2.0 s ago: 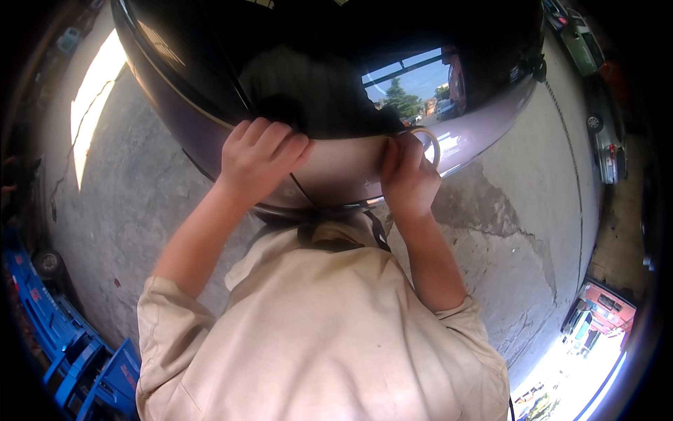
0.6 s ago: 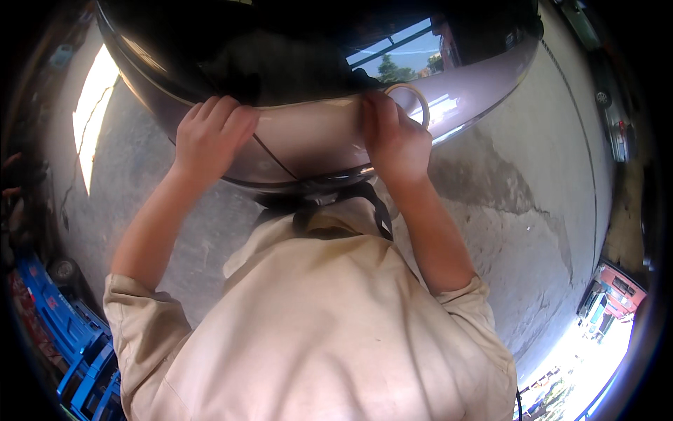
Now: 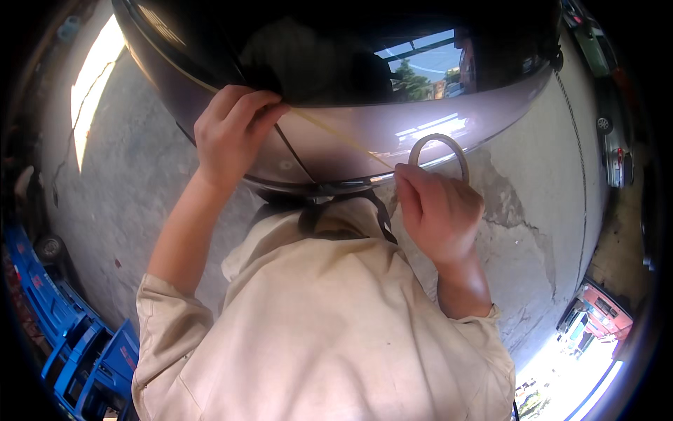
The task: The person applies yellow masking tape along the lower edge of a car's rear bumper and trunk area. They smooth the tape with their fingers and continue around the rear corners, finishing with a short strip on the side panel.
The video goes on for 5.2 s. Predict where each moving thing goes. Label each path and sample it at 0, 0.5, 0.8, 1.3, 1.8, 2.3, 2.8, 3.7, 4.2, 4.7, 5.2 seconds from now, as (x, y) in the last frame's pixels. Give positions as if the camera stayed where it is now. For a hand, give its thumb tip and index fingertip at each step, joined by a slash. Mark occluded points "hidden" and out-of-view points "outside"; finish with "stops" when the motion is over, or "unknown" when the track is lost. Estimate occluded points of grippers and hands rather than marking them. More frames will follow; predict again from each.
roll of yellow masking tape: (439, 164) (442, 119) (441, 118) (439, 125) (438, 125) (436, 123) (436, 124) (437, 123) (436, 123) (434, 165) (429, 254)
left hand: (278, 106)/(270, 96) (283, 107)/(272, 100) (286, 108)/(276, 101) (284, 112)/(277, 105) (288, 106)/(281, 100) (305, 108)/(295, 101) (315, 103)/(315, 97) (277, 124)/(273, 112) (265, 121)/(268, 104) (257, 116)/(267, 94) (349, 232)/(347, 210)
right hand: (399, 169)/(405, 165) (407, 113)/(413, 109) (405, 114)/(411, 108) (410, 129)/(417, 128) (406, 119)/(414, 118) (404, 118)/(411, 117) (407, 115)/(412, 111) (406, 121)/(414, 119) (417, 127)/(422, 124) (418, 163)/(427, 157) (406, 273)/(410, 268)

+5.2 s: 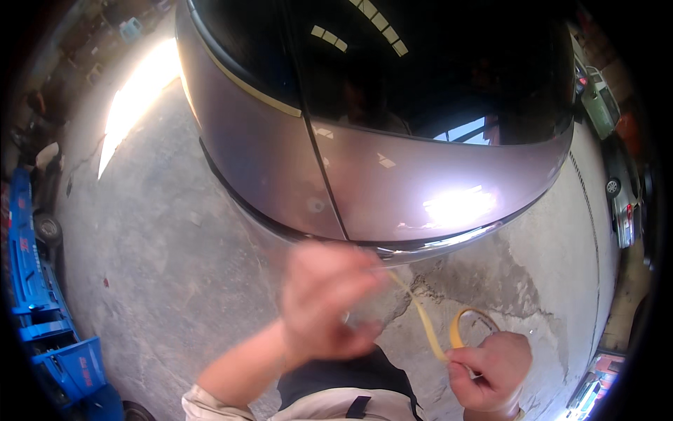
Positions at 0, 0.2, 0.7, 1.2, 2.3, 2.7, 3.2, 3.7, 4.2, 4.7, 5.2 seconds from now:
roll of yellow masking tape: (474, 335) (451, 347) (422, 347) (425, 335) (443, 354) (443, 350) (440, 348) (440, 349) (449, 363) (464, 379) (475, 396)
left hand: (380, 307)/(383, 274) (416, 364)/(422, 350) (394, 356)/(393, 354) (391, 348)/(394, 343) (436, 353)/(437, 354) (436, 362)/(431, 359) (432, 361)/(432, 358) (430, 352)/(430, 353) (433, 371)/(430, 366) (433, 363)/(427, 361) (446, 380)/(443, 375)
right hand: (443, 361)/(449, 355) (425, 363)/(427, 357) (399, 357)/(403, 355) (413, 347)/(412, 344) (440, 363)/(439, 360) (440, 360)/(441, 356) (440, 358)/(440, 354) (436, 359)/(436, 356) (443, 372)/(446, 367) (459, 384)/(459, 383) (469, 400)/(469, 399)

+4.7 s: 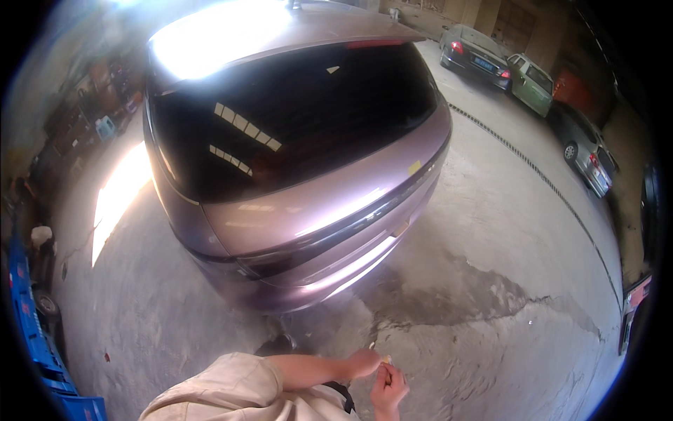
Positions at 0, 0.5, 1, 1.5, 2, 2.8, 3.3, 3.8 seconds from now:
roll of yellow masking tape: (386, 362) (402, 375) (398, 380) (362, 370) (295, 337) (245, 268) (244, 209) (239, 199)
left hand: (376, 366)/(371, 366) (387, 376)/(385, 372) (379, 375)/(393, 372) (351, 374)/(355, 363) (286, 342)/(284, 335) (209, 274)/(207, 270) (208, 219)/(205, 214) (207, 211)/(204, 207)
right hand: (382, 367)/(382, 366) (396, 380)/(396, 379) (390, 386)/(392, 385) (360, 375)/(370, 355) (292, 346)/(292, 329) (238, 284)/(227, 268) (235, 229)/(226, 215) (225, 211)/(225, 207)

